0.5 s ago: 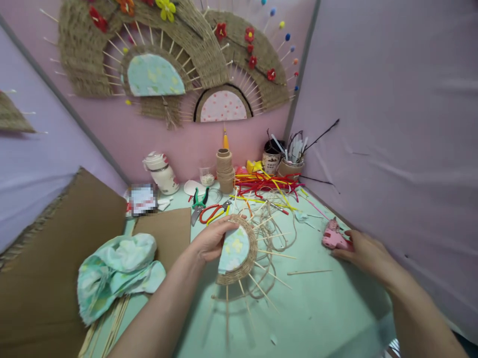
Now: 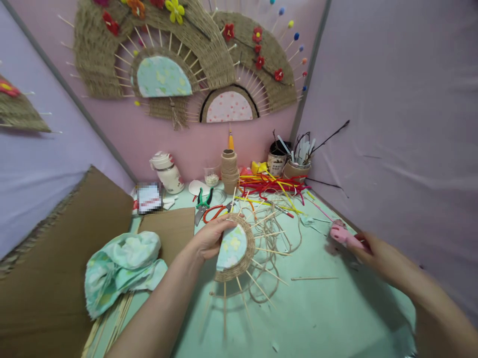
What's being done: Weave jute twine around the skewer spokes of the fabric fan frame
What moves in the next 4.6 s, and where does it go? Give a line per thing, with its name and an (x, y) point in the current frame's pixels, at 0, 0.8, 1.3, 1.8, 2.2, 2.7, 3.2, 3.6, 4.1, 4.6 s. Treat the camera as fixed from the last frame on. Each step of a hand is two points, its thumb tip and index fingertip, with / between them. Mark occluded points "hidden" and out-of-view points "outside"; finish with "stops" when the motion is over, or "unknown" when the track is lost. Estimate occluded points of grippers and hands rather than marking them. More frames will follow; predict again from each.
fabric fan frame with skewer spokes: (237, 249) (221, 246) (216, 249) (223, 251) (234, 247) stops
pink hot glue gun: (347, 239) (302, 200) (289, 213) (278, 220) (283, 217) (277, 221) stops
left hand: (240, 224)/(242, 218) (228, 210)/(233, 217) (225, 209)/(225, 219) (236, 214)/(236, 225) (237, 210)/(241, 222) stops
right hand: (343, 239)/(350, 244) (301, 206)/(296, 222) (292, 220)/(273, 226) (278, 227)/(272, 241) (286, 220)/(273, 231) (280, 222)/(272, 236) stops

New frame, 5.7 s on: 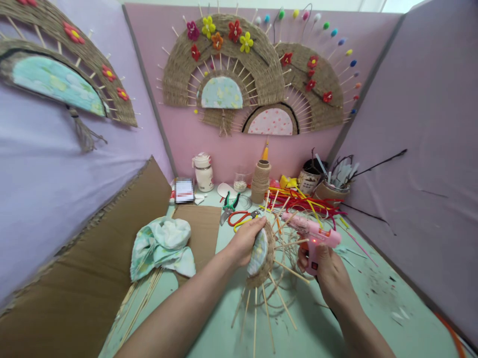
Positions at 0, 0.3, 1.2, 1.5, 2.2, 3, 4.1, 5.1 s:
fabric fan frame with skewer spokes: (261, 254) (262, 254) (258, 252) (258, 254) (264, 270) (261, 273) (262, 276) (267, 291)
pink hot glue gun: (314, 237) (315, 237) (346, 237) (376, 276) (386, 291) stops
loose jute twine strand: (285, 261) (285, 261) (285, 261) (285, 261) (297, 262) (299, 257) (303, 251) (306, 250)
left hand: (271, 215)/(274, 227) (270, 215)/(273, 226) (270, 215)/(272, 224) (271, 218)/(268, 229) (289, 235)/(278, 244) (287, 245)/(275, 250) (290, 248)/(278, 254) (301, 268)/(287, 271)
right hand: (318, 239)/(304, 257) (317, 239)/(302, 254) (338, 243)/(340, 256) (369, 275)/(386, 291) (287, 242)/(288, 249) (286, 238)/(287, 242) (298, 230)/(301, 234) (301, 229)/(298, 227)

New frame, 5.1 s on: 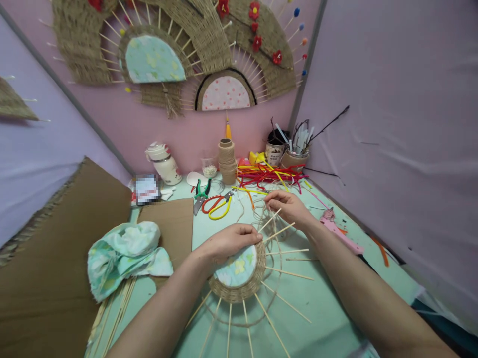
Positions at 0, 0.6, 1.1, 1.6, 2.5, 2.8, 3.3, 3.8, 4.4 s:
fabric fan frame with skewer spokes: (240, 268) (248, 267) (240, 251) (237, 247) (236, 248) (236, 249) (237, 253) stops
loose jute twine strand: (270, 221) (277, 228) (267, 218) (264, 219) stops
left hand: (268, 238)/(257, 244) (268, 230)/(262, 216) (254, 217)/(251, 209) (247, 214)/(246, 209) (240, 207)/(241, 213) (239, 207)/(240, 213) (243, 211)/(244, 216) stops
right hand: (267, 202)/(265, 201) (256, 208)/(255, 208) (262, 199)/(261, 199) (258, 213)/(260, 217) (256, 215)/(256, 217) (258, 210)/(256, 215) (255, 212)/(261, 223) stops

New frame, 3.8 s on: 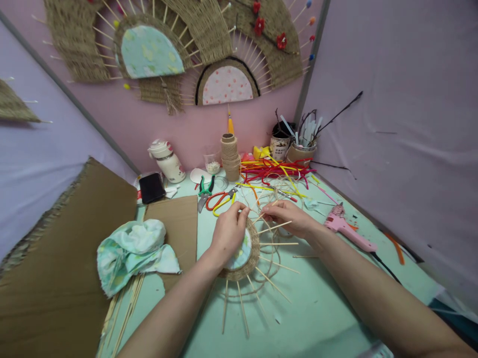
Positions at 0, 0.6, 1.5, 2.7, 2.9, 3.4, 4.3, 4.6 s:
pink hot glue gun: (347, 231) (347, 231) (343, 225) (298, 227) (297, 226) (297, 227) (315, 218) (348, 213)
left hand: (247, 208)/(249, 213) (247, 209)/(249, 213) (253, 211)/(252, 217) (256, 221)/(255, 221) (255, 221)/(255, 220) (255, 221)/(256, 221) (257, 219)/(255, 212) (258, 216)/(250, 205)
right hand: (260, 209)/(263, 219) (261, 210)/(263, 219) (339, 233)/(348, 226) (303, 235)/(304, 250) (301, 236)/(303, 251) (299, 236)/(307, 257) (316, 227)/(309, 232) (341, 221)/(351, 229)

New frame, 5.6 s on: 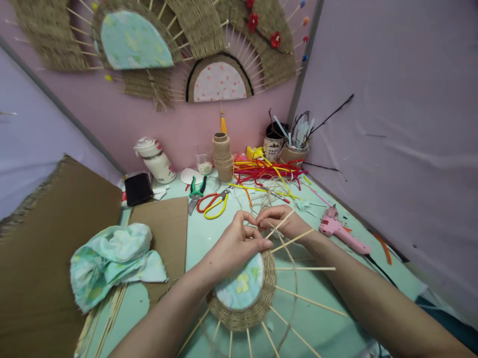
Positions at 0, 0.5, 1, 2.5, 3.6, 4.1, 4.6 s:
fabric fan frame with skewer spokes: (244, 286) (244, 286) (243, 286) (230, 256) (230, 264) stops
loose jute twine strand: (273, 223) (273, 223) (274, 222) (262, 211) (260, 219) stops
left hand: (272, 243)/(256, 225) (271, 243)/(257, 225) (272, 245)/(260, 229) (246, 217)/(247, 209) (251, 217)/(249, 217) (249, 211)/(249, 217) (248, 216)/(244, 219)

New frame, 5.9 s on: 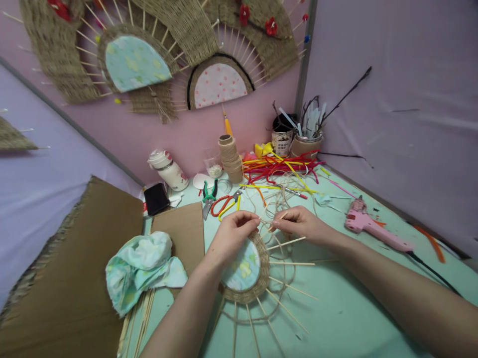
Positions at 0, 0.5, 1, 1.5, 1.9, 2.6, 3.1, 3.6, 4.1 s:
fabric fan frame with skewer spokes: (246, 268) (247, 270) (245, 265) (251, 265) (255, 261) (258, 267) (261, 262) (261, 271) (263, 285)
loose jute twine strand: (276, 221) (275, 218) (276, 217) (273, 219) (275, 218) (276, 218) (278, 215) (276, 207) (280, 219)
left hand: (263, 219)/(261, 221) (263, 219)/(261, 224) (255, 212)/(252, 215) (253, 209)/(250, 212) (251, 207)/(250, 209) (248, 209)/(247, 216) (261, 215)/(267, 216) (260, 231)/(257, 214) (255, 243)/(255, 234)
right hand: (271, 224)/(270, 233) (279, 220)/(274, 221) (285, 204)/(282, 215) (284, 202)/(274, 224) (278, 205)/(275, 219) (277, 206)/(276, 221) (279, 202)/(278, 216) (287, 189)/(275, 207) (347, 208)/(345, 200)

